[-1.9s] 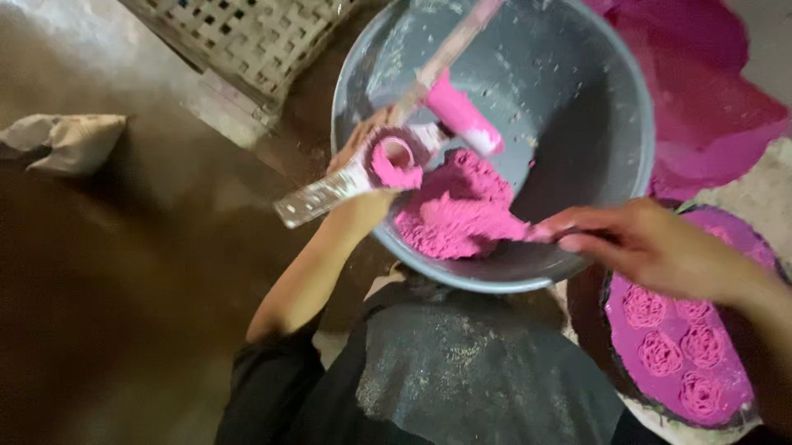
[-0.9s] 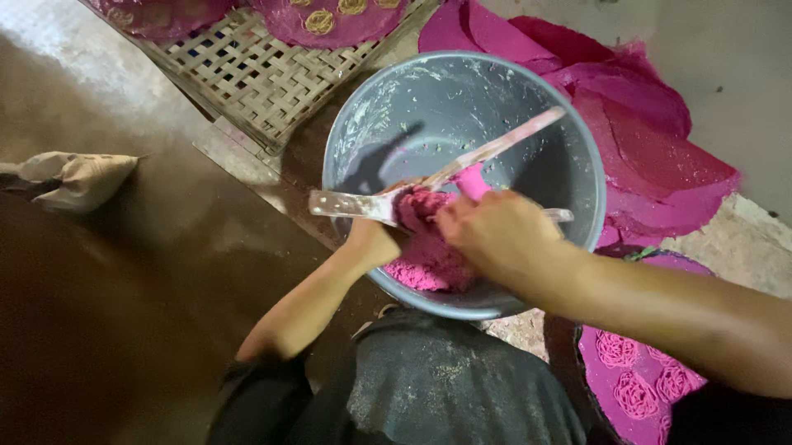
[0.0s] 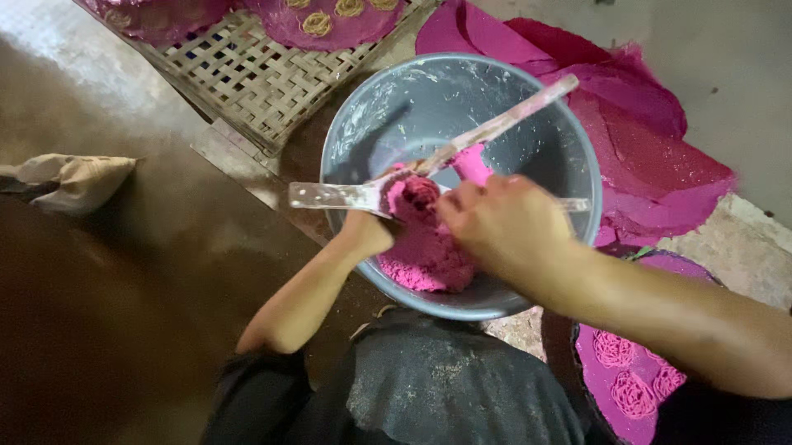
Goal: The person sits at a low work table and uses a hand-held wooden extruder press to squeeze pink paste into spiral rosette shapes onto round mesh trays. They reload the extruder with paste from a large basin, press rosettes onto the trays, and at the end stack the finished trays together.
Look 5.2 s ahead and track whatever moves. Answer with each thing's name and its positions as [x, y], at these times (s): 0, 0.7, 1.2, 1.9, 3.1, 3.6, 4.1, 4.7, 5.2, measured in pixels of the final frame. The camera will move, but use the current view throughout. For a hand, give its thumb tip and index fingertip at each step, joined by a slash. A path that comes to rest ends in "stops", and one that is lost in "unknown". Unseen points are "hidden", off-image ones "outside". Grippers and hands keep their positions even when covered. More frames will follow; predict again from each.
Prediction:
hand-held extruder press: [408, 192] [373, 165] [401, 165] [480, 219] [742, 444] outside outside [757, 428] [749, 421]
metal spatula: [507, 203] [467, 180] [453, 184] hidden [433, 276] stops
left hand: [410, 207]/[420, 174] [398, 177]/[392, 148] [410, 178]/[399, 128] [441, 272]/[459, 258] [543, 374]/[556, 331] [543, 296]/[552, 263] [750, 367]/outside [706, 307]/[731, 318] [705, 297]/[722, 313]
right hand: [472, 222]/[462, 208] [508, 215]/[489, 190] [472, 214]/[465, 192] [541, 190]/[546, 130] outside/[688, 442] outside outside outside outside

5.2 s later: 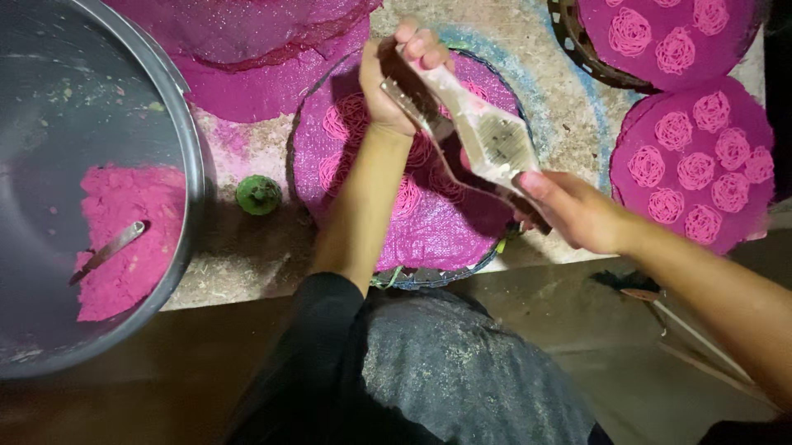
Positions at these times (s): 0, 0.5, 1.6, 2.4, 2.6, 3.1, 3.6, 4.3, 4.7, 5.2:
hand-held extruder press: [483, 138] [489, 131] [520, 189] [538, 176] [532, 165] [545, 163] [451, 205] [472, 192] [465, 175] [576, 130]
left hand: [376, 36]/[400, 42] [395, 32]/[449, 42] [422, 91]/[452, 112] [444, 84]/[468, 98] [465, 91]/[504, 110] [459, 157]/[474, 131] [327, 135]/[368, 158] [349, 129]/[385, 154] [393, 136]/[431, 151] [337, 210]/[343, 187]
right hand: [528, 174]/[519, 212] [543, 166]/[528, 194] [574, 224]/[556, 245] [588, 203]/[580, 226] [587, 202]/[570, 222] [592, 209]/[567, 235] [507, 231]/[496, 232] [524, 213]/[525, 220] [523, 205]/[516, 212] [600, 182]/[560, 186]

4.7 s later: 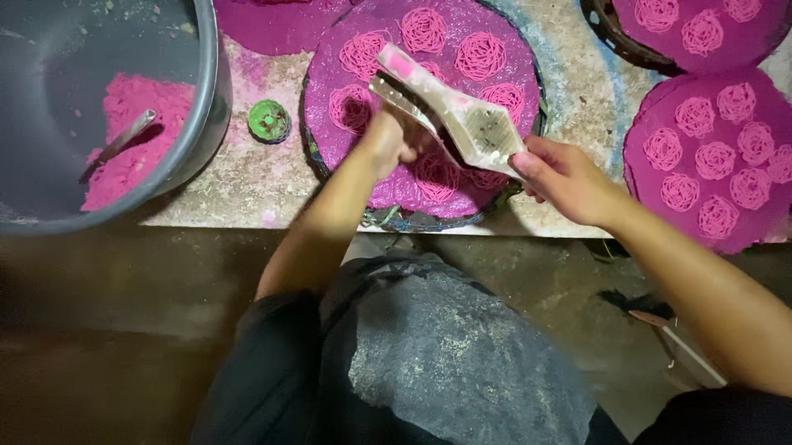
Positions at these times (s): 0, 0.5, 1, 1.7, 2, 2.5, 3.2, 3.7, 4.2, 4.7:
hand-held extruder press: [464, 124] [583, 93] [628, 174] [642, 226] [648, 193] [646, 166] [604, 135] [390, 99] [390, 87] [389, 78]
round pink mesh sheet: hidden hidden outside outside outside outside [432, 104] [445, 82] stops
left hand: [399, 83]/[436, 106] [335, 144]/[343, 125] outside outside outside outside [340, 80]/[313, 28] [262, 19]/[303, 46] [266, 27]/[302, 54] [271, 17]/[302, 39]
right hand: [519, 156]/[513, 170] [601, 146]/[563, 156] [610, 230]/[568, 194] [622, 273]/[596, 228] [628, 240]/[592, 201] [626, 222]/[584, 189] [597, 186]/[553, 181] [449, 117]/[461, 151] [429, 110]/[449, 118] [433, 99]/[458, 111]

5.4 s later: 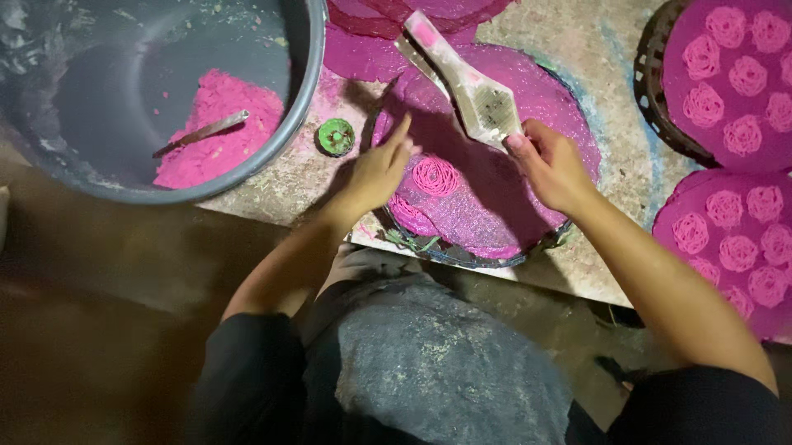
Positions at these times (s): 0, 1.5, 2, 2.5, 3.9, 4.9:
hand-held extruder press: [476, 99] [74, 67] [45, 70] [30, 69] [89, 63] [54, 51]
metal spatula: [202, 133] [243, 136] [250, 125] [252, 159] [159, 23] outside
left hand: [406, 144]/[404, 117] [107, 99]/[105, 85] [84, 73]/[33, 40] [67, 64]/[17, 29] [109, 78]/[79, 27] [88, 86]/[61, 27]
right hand: [507, 138]/[513, 150] [262, 130]/[263, 115] [259, 121]/[266, 123] [259, 159]/[232, 149] [163, 17]/[161, 14] outside

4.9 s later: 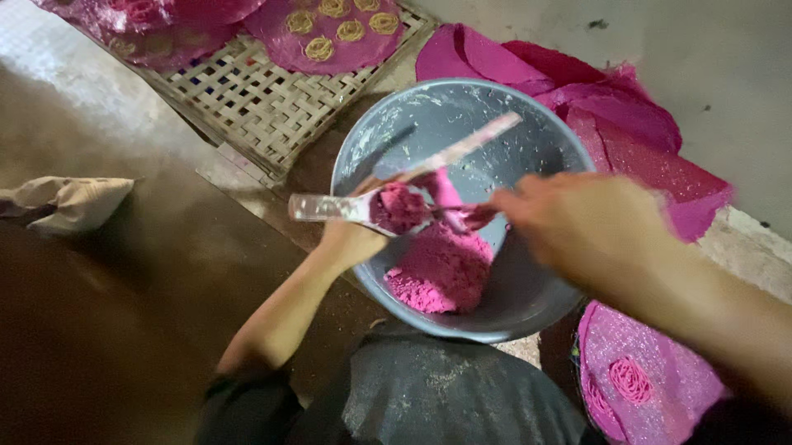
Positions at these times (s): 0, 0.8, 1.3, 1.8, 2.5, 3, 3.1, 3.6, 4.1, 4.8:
hand-held extruder press: [396, 200] [376, 179] [400, 206] [394, 194] [375, 182] [407, 175] [408, 171] [492, 217] [449, 271] [682, 383]
metal spatula: [476, 210] [491, 194] [465, 219] [468, 212] [444, 171] [453, 201] [443, 215] hidden hidden [471, 276]
left hand: [401, 228]/[414, 190] [391, 202]/[392, 174] [408, 222]/[418, 184] [398, 207]/[403, 158] [396, 194]/[387, 162] [412, 197]/[412, 150] [413, 194]/[402, 138] [456, 253]/[471, 249] [451, 264]/[464, 242] [589, 324]/[595, 285]
right hand: [516, 225]/[495, 207] [543, 224]/[522, 202] [500, 231]/[478, 209] [520, 228]/[502, 210] [488, 222]/[470, 184] [472, 239]/[471, 214] [463, 246]/[464, 222] [543, 213]/[540, 170] [492, 291]/[482, 256] outside/[642, 412]

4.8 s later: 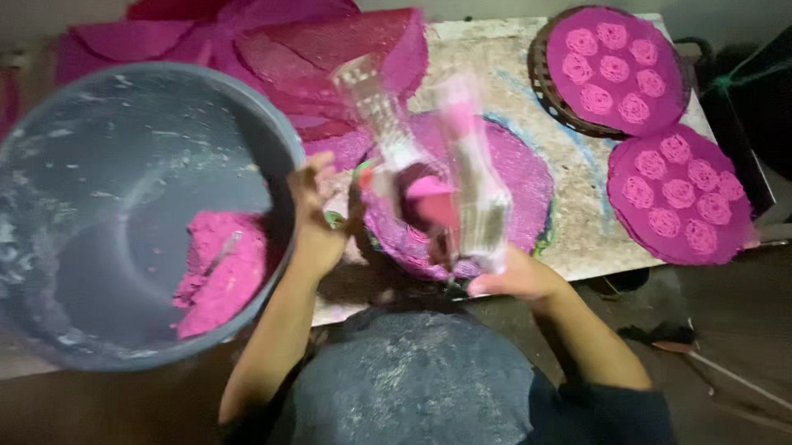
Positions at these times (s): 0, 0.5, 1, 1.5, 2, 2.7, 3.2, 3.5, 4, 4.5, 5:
hand-held extruder press: [439, 192] [591, 180] [462, 221] [479, 191] [468, 177] [461, 169] [497, 153] [528, 168] [548, 158] [475, 198] [456, 186]
left hand: [357, 203]/[332, 167] [355, 187]/[350, 168] [353, 158]/[395, 125] [382, 138]/[401, 120] [368, 126]/[394, 120] [370, 118]/[413, 127] [428, 226]/[414, 200] [434, 229]/[426, 216] [277, 228]/[245, 214] [364, 141]/[410, 121] [360, 145]/[384, 142]
right hand: [472, 291]/[440, 238] [569, 263]/[561, 213] [530, 236]/[480, 257] [540, 202]/[527, 220] [521, 200]/[524, 220] [508, 188]/[493, 210] [540, 181]/[501, 186] [562, 212]/[519, 203] [585, 201]/[526, 203] [524, 199]/[502, 237] [497, 195]/[505, 219]

